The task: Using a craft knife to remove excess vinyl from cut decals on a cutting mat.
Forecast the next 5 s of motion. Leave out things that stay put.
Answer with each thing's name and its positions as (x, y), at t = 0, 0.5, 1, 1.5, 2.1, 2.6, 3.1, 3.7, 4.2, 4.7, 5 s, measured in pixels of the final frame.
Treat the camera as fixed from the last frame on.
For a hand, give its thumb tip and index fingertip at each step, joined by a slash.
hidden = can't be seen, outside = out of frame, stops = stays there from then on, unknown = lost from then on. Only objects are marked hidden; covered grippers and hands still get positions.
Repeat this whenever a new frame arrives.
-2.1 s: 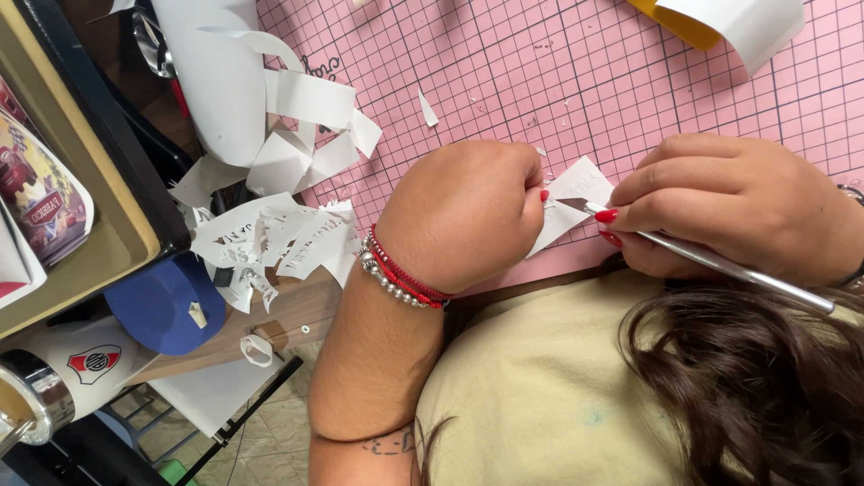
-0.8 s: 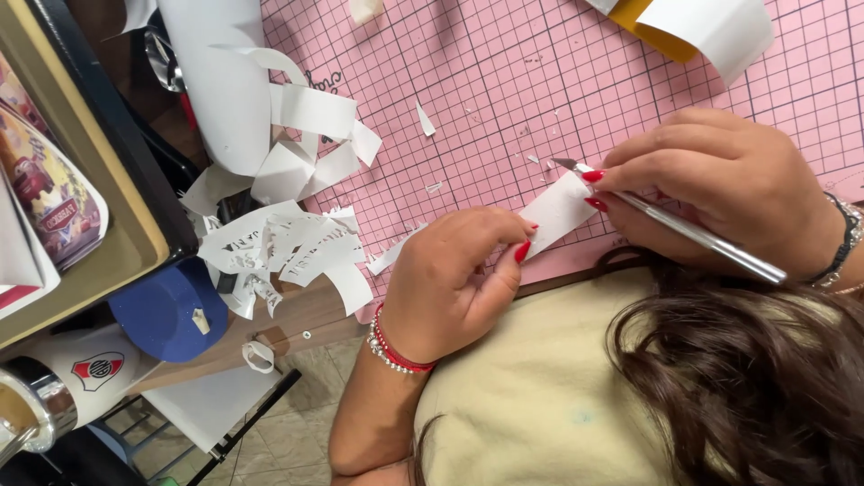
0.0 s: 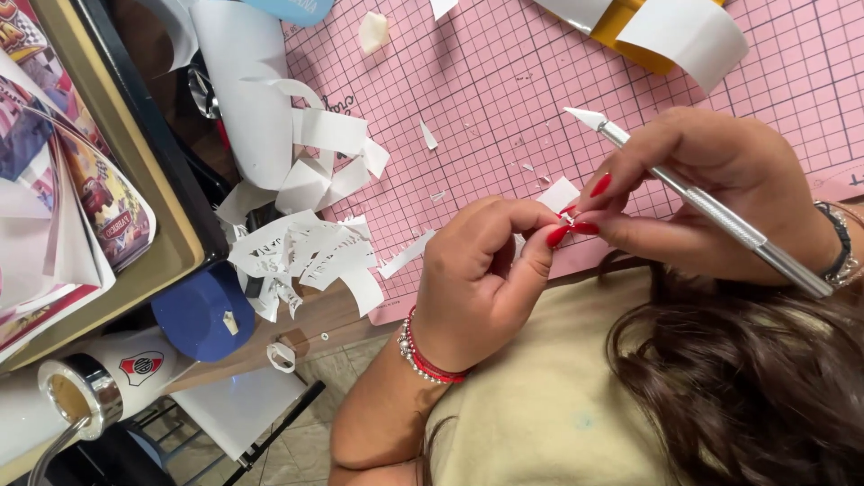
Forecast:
silver craft knife: (699, 200) (688, 198) (695, 192) (696, 186) (696, 182) (701, 186) (700, 184) (683, 214) (670, 207) (664, 210) (673, 204)
small white vinyl decal: (547, 209) (549, 210) (551, 208) (535, 218) (535, 218) (535, 218) (535, 218) (538, 198) stops
left hand: (553, 230)/(558, 235) (552, 230)/(560, 230) (542, 224)/(544, 219) (437, 190)/(436, 186) (439, 188)/(424, 207) (522, 435)/(560, 433) outside (531, 227)/(517, 211) (543, 233)/(531, 203) (540, 232)/(531, 203) (542, 232)/(538, 196)
right hand: (589, 232)/(607, 191) (595, 229)/(629, 194) (602, 222)/(640, 183) (593, 209)/(632, 185) (601, 208)/(637, 179) (616, 211)/(647, 179) (616, 214)/(646, 187) (608, 237)/(621, 209) (607, 239)/(611, 202) (604, 243)/(602, 204) (612, 240)/(611, 201)

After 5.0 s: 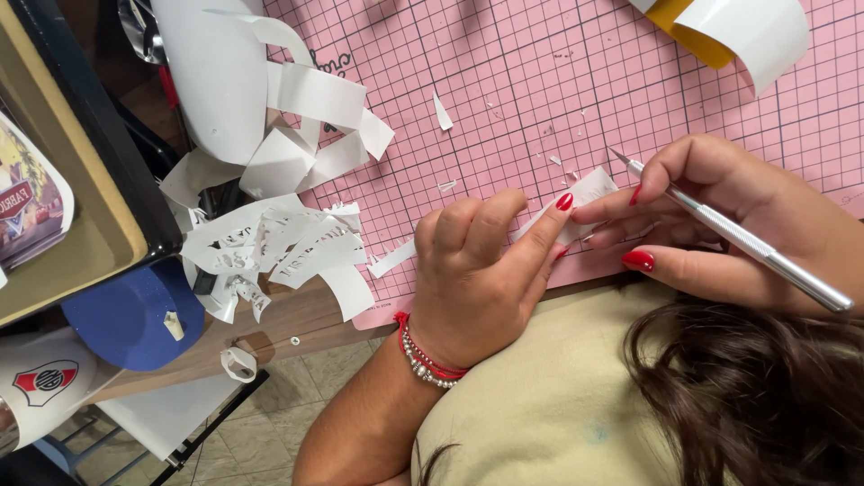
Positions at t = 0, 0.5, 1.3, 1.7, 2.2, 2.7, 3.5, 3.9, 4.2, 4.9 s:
silver craft knife: (726, 228) (735, 227) (709, 230) (734, 229) (750, 210) (735, 201) (737, 242) (729, 247) (708, 218) (696, 57)
small white vinyl decal: (574, 204) (573, 203) (567, 201) (576, 202) (571, 207) (589, 226) (582, 223) (581, 223) (588, 222) (540, 284)
left hand: (564, 246)/(565, 206) (556, 240)/(557, 209) (561, 245)/(547, 215) (559, 236)/(548, 223) (561, 247)/(547, 217) (561, 248)/(540, 225) (563, 250)/(558, 239) (561, 248)/(555, 243) (563, 249)/(556, 242) (526, 294)/(528, 280)
right hand: (649, 261)/(653, 219) (653, 259)/(655, 216) (635, 260)/(633, 218) (647, 270)/(645, 220) (664, 242)/(688, 205) (640, 198)/(689, 205) (639, 246)/(672, 233) (634, 249)/(669, 241) (627, 216)/(657, 208) (742, 182)/(687, 122)

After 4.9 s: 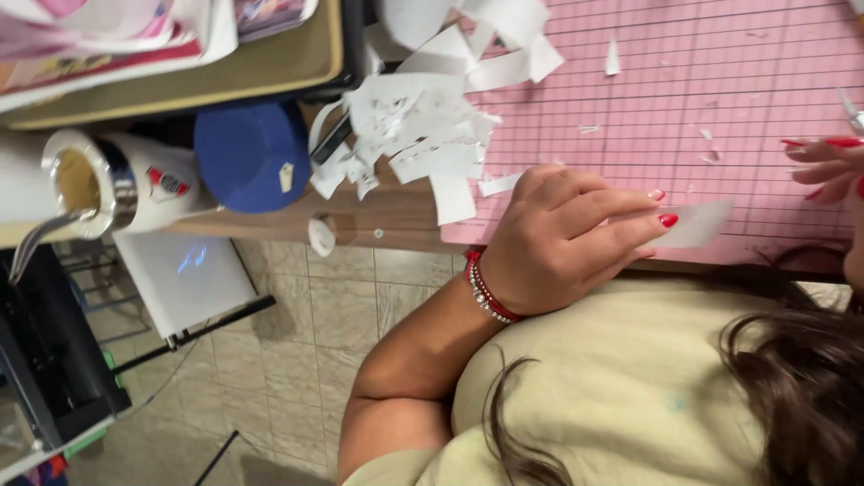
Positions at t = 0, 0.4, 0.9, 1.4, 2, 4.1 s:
silver craft knife: (853, 116) (846, 155) (839, 193) outside (863, 224) (861, 114)
small white vinyl decal: (679, 225) (603, 231) (185, 67) outside hidden hidden
left hand: (651, 238)/(663, 223) (583, 253)/(576, 238) (210, 112)/(122, 106) outside (333, 141)/(342, 118) (504, 200)/(462, 141)
right hand: (850, 253)/(815, 179) (795, 161)/(824, 154) (767, 177)/(764, 173) (775, 188)/(811, 194) (785, 190)/(798, 217) (808, 170)/(818, 177)

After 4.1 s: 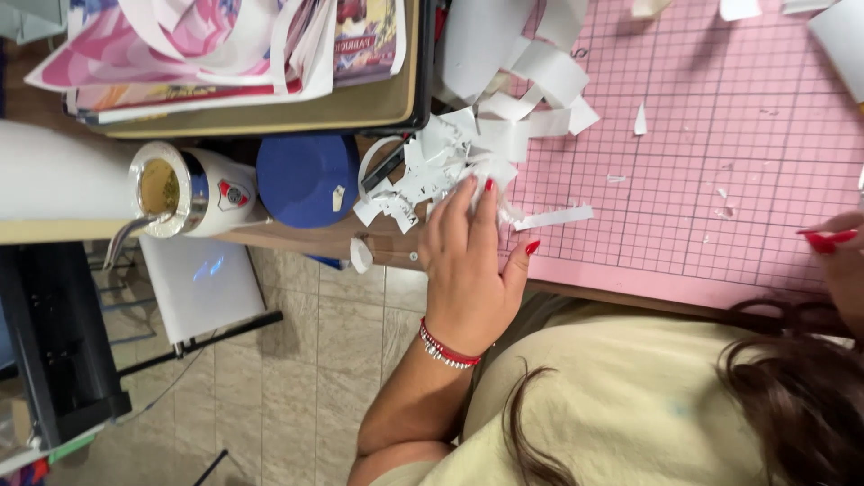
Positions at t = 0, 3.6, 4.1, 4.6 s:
silver craft knife: (860, 182) outside outside outside
long white vinyl strip: (200, 27) (200, 27) (200, 27) outside
white vinyl sheet: (842, 47) outside outside outside
bunch of weeded vinyl scraps: (436, 167) (462, 191) stops
right hand: (812, 230)/(822, 237) outside outside outside

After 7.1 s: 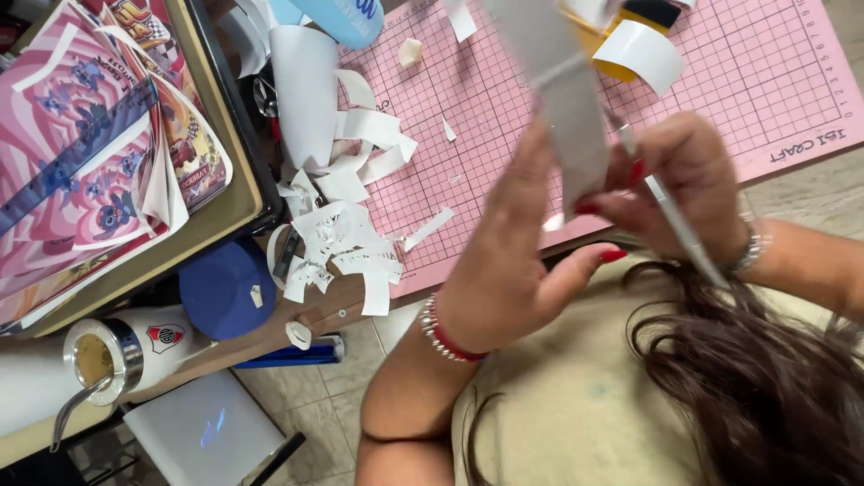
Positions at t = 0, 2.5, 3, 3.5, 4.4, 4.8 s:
silver craft knife: (667, 205) hidden hidden (696, 175) (612, 215) (613, 213)
long white vinyl strip: (564, 94) (617, 120) (607, 131) (601, 136) (610, 129) (608, 127)
left hand: (606, 250)/(551, 139) (503, 236)/(507, 214) (524, 242)/(524, 199) (527, 238)/(529, 202) (527, 239)/(519, 192) (526, 231)/(525, 191)

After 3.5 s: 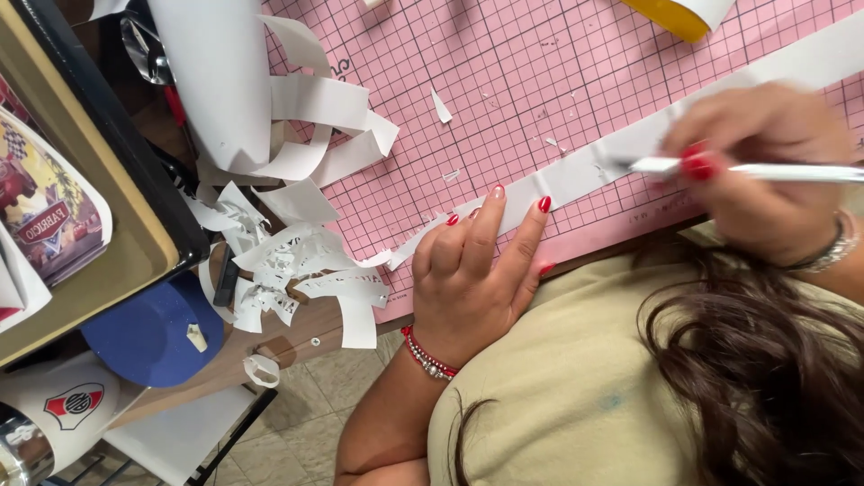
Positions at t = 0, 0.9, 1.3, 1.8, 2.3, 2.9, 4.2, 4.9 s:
silver craft knife: (749, 170) (651, 229) (653, 227) (660, 255) (743, 162) (691, 200) (704, 243) (703, 170)
long white vinyl strip: (655, 132) (668, 122) (670, 121) (671, 131) (649, 150) (712, 109) (688, 126) (741, 95)
left hand: (545, 259)/(544, 209) (540, 254)/(532, 196) (544, 252)/(540, 196) (544, 246)/(538, 196) (544, 252)/(539, 207) (565, 274)/(548, 233) (553, 257)/(548, 215) (453, 306)/(434, 301)
right hand: (704, 157)/(715, 149) (578, 206)/(615, 205) (581, 204)/(617, 207) (592, 224)/(630, 224) (625, 167)/(679, 183) (587, 207)/(626, 203) (614, 247)/(642, 243) (603, 182)/(636, 168)

